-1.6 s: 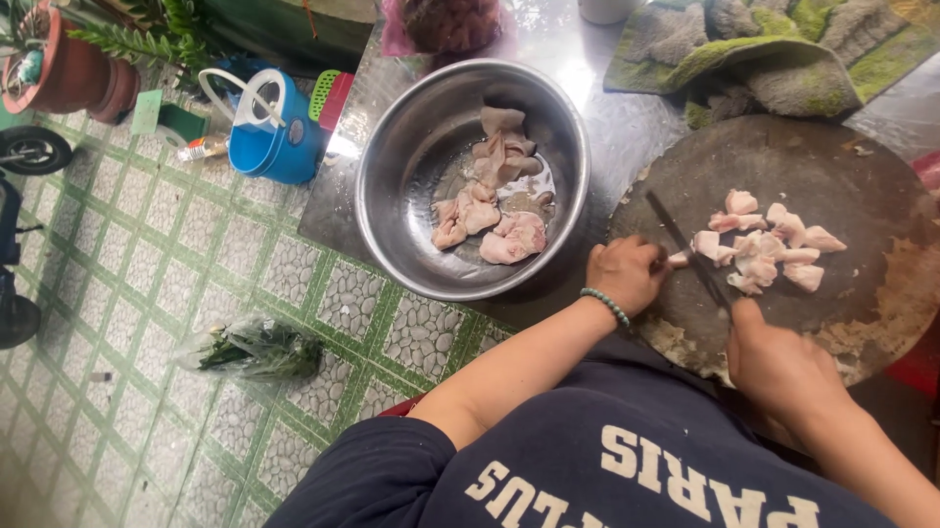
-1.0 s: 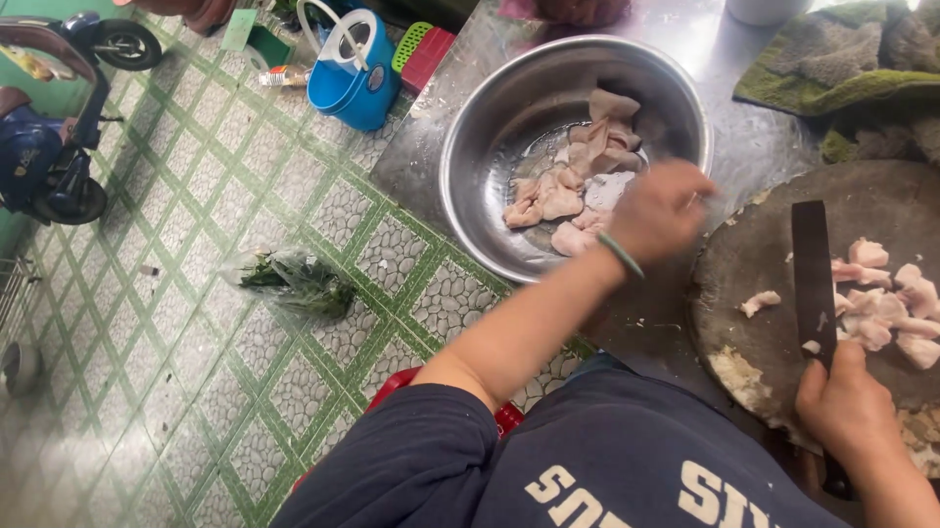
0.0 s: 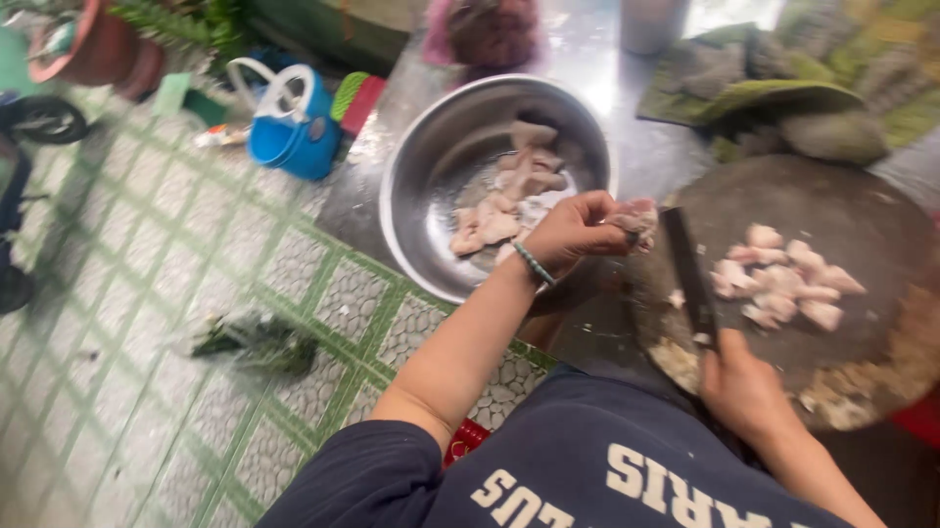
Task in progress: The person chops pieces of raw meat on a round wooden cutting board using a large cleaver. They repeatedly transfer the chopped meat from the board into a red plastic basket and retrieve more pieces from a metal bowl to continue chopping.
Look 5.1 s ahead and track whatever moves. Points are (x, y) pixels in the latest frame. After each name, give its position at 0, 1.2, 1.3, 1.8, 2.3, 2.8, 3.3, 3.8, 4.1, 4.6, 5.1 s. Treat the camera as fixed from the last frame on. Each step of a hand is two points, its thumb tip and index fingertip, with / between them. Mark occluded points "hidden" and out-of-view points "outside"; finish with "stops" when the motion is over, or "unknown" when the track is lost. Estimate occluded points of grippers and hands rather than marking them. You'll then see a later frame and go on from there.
dark-bladed cleaver: (692, 286) (738, 303) (722, 266) (763, 316) (757, 320) (761, 323) (753, 299) (767, 287) (751, 306) (708, 215) (741, 300)
small pink meat piece: (634, 223) (712, 293) (714, 288) (726, 265) (723, 272) (723, 272) hidden hidden hidden hidden hidden
pale fatty meat piece: (496, 221) (496, 221) (496, 221) (496, 221) (488, 210) (478, 199) (540, 180) (723, 273) (725, 278) (718, 254) (702, 269)
left hand: (620, 239)/(615, 225) (718, 299)/(714, 286) (717, 297)/(715, 285) (710, 271)/(721, 245) (501, 244)/(506, 215) (451, 199)/(457, 190) (520, 182)/(538, 161) (712, 246)/(720, 221) (713, 267)/(712, 248) (707, 265)/(708, 246) (679, 258)/(682, 240)
right hand: (715, 355)/(726, 345) (761, 384)/(771, 382) (743, 344)/(752, 332) (779, 393)/(793, 391) (769, 402)/(778, 397) (772, 401)/(777, 392) (760, 370)/(774, 367) (774, 359)/(788, 352) (777, 378)/(787, 371) (726, 293)/(736, 282) (763, 385)/(777, 382)

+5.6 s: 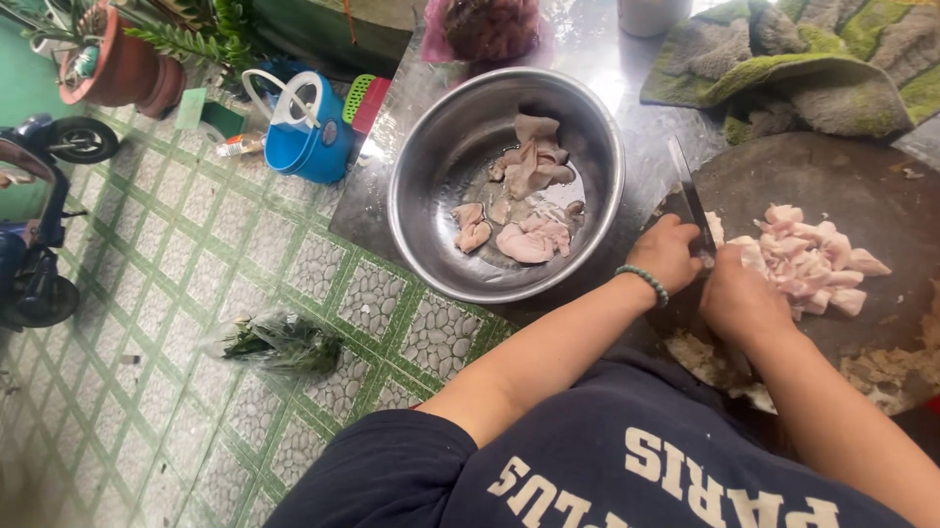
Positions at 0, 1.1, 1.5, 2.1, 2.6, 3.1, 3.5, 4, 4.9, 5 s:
dark-bladed cleaver: (695, 210) (918, 306) (871, 293) (762, 344) (714, 220) (775, 350) (738, 312) (696, 205) (756, 311) (771, 318)
pale fatty meat piece: (709, 242) (741, 184) (730, 288) (737, 293) (721, 258) (700, 232) (705, 261) (712, 236) (681, 252) (663, 233)
left hand: (699, 263)/(696, 240) (739, 209)/(744, 177) (704, 291)/(750, 261) (726, 303)/(715, 284) (706, 275)/(713, 268) (698, 242)/(692, 231) (700, 283)/(690, 249) (698, 256)/(694, 250) (670, 243)/(669, 232) (660, 230)/(660, 220)
right hand: (718, 286)/(729, 272) (881, 396)/(894, 395) (852, 383)/(871, 369) (797, 440)/(800, 426) (743, 304)/(751, 291) (812, 434)/(821, 431) (777, 388)/(783, 382) (722, 280)/(728, 268) (796, 386)/(806, 378) (811, 398)/(821, 387)

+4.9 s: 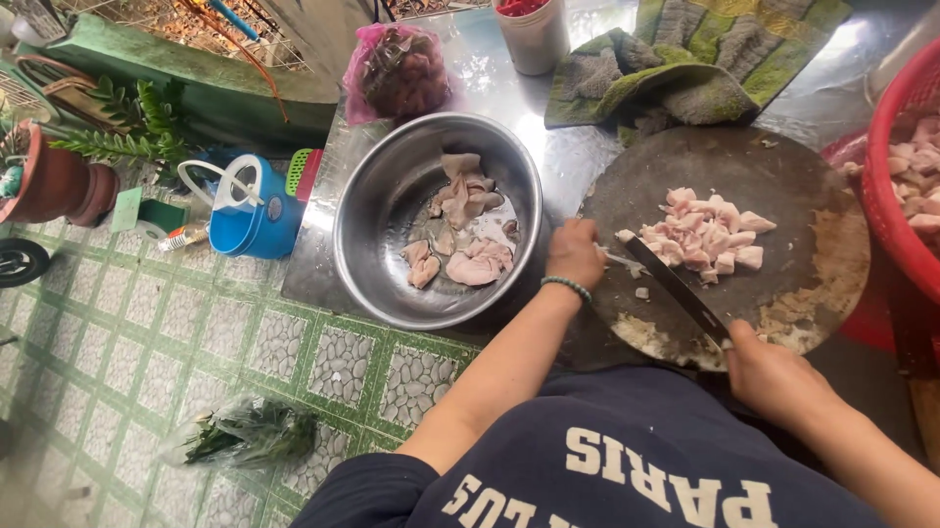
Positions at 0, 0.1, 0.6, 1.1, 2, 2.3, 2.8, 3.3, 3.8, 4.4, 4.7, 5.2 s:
dark-bladed cleaver: (681, 293) (695, 297) (716, 293) (674, 302) (663, 296) (717, 299) (687, 307) (674, 304) (676, 268) (697, 243) (666, 272) (612, 207)
pale fatty meat piece: (607, 254) (588, 240) (598, 172) (622, 273) (626, 248) (629, 238) hidden hidden hidden hidden hidden hidden
large pink meat piece: (479, 264) (479, 264) (479, 264) (479, 264) (479, 264) (479, 264) (484, 273) (486, 238) (451, 221) (630, 251) (634, 254) (636, 226)
left hand: (596, 247)/(593, 238) (585, 238)/(582, 229) (608, 189)/(604, 156) (623, 294)/(606, 260) (620, 269)/(614, 251) (621, 246)/(614, 227) (487, 265)/(490, 248) (464, 268)/(464, 230) (429, 211)/(447, 199) (616, 245)/(612, 244) (617, 263)/(610, 243) (621, 271)/(626, 253)
right hand: (729, 353)/(737, 345) (743, 361)/(750, 350) (751, 353)/(759, 344) (705, 359)/(715, 350) (696, 347)/(704, 337) (744, 370)/(754, 364) (725, 368)/(735, 369) (711, 370)/(718, 359) (702, 334)/(719, 329) (721, 304)/(728, 289) (707, 338)/(715, 319) (641, 277)/(650, 237)

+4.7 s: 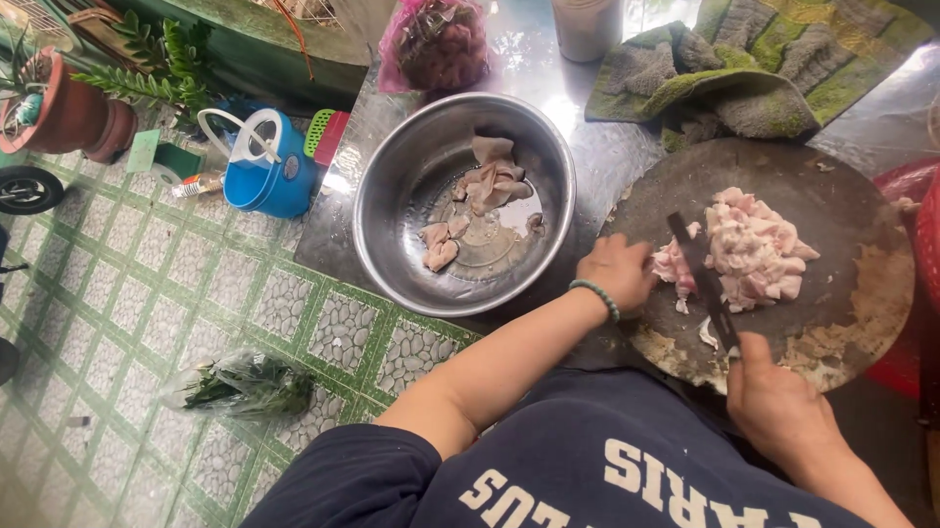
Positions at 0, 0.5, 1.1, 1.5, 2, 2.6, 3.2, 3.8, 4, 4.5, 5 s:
dark-bladed cleaver: (707, 289) (657, 213) (711, 306) (692, 303) (654, 234) (670, 311) (632, 231) (815, 230) (855, 262) (786, 266) (715, 309)
large pink meat piece: (674, 265) (681, 237) (659, 276) (655, 275) (659, 290) (647, 275) (646, 267) (686, 239) (696, 231) (707, 270) (688, 269)
left hand: (654, 272)/(649, 251) (657, 282)/(664, 264) (661, 259)/(656, 239) (649, 265)/(632, 252) (660, 285)/(655, 270) (639, 267)/(619, 256) (638, 264)/(627, 257) (719, 259)/(657, 227) (714, 248)/(665, 219) (693, 292)/(702, 237) (678, 285)/(679, 251)
right hand: (742, 365)/(752, 346) (678, 291)/(692, 250) (735, 376)/(746, 368) (719, 383)/(729, 378) (678, 302)/(689, 294) (705, 386)/(713, 379) (665, 301)/(670, 285) (793, 312)/(786, 288) (836, 345)/(830, 325) (802, 354)/(813, 313) (746, 387)/(756, 377)

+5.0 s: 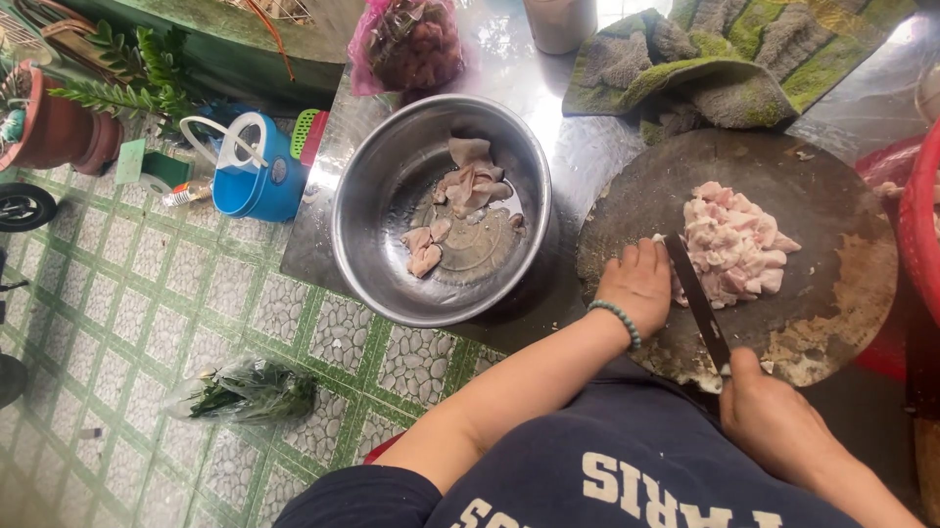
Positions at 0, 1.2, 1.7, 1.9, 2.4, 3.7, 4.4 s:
dark-bladed cleaver: (699, 305) (690, 295) (644, 231) (675, 297) (660, 236) (668, 223) (624, 230)
large pink meat piece: (670, 267) (664, 266) (657, 266) (659, 268) (643, 271) (631, 274) (653, 265)
left hand: (661, 282)/(660, 248) (655, 293)/(648, 252) (651, 287)/(650, 262) (653, 286)/(649, 263) (641, 297)/(627, 246) (636, 296)/(626, 258) (643, 288)/(636, 277)
right hand: (732, 383)/(742, 372) (733, 368)/(740, 357) (672, 301)/(681, 281) (701, 360)/(709, 345) (695, 315)/(702, 303) (684, 292)/(694, 276) (657, 302)/(666, 288)

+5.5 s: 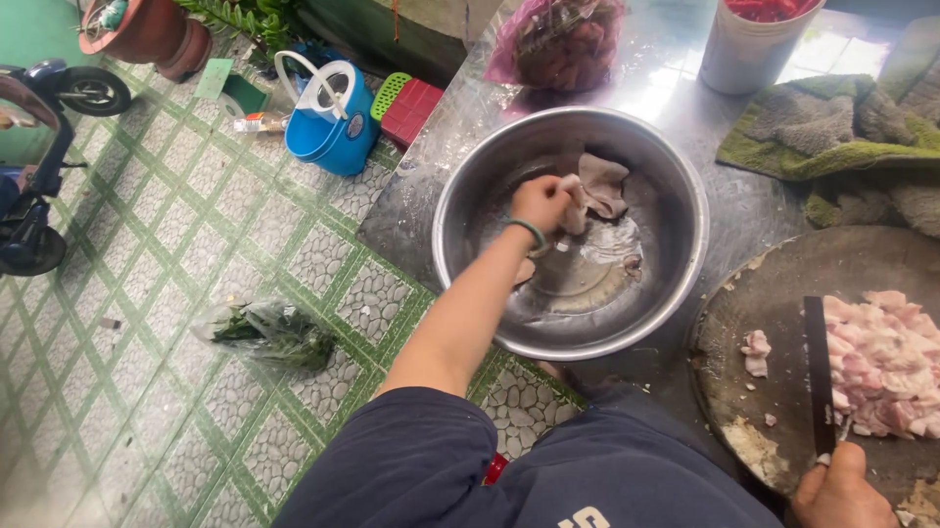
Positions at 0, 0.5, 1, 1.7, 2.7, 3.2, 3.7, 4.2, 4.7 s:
dark-bladed cleaver: (820, 384) (822, 366) (783, 362) (830, 344) (804, 278) (775, 308) (759, 371) (758, 393) outside
flat whitish meat piece: (571, 204) (553, 236) (554, 226) (798, 347) (782, 346) (778, 350) (764, 348) (753, 351) (754, 347)
left hand: (571, 200)/(573, 192) (533, 216)/(539, 209) (535, 211)/(543, 210) (721, 337)/(744, 338) (765, 343)/(774, 312) (766, 352)/(768, 327) (747, 366)/(735, 346) (745, 373)/(729, 361) (745, 337)/(731, 338)
right hand: (821, 477)/(838, 469) (826, 458)/(841, 452) (808, 450)/(828, 436) (841, 426)/(857, 415) (805, 365)/(821, 358) (784, 393)/(801, 386) (785, 447)/(788, 454) (791, 484)/(800, 474) (890, 429)/(899, 440)

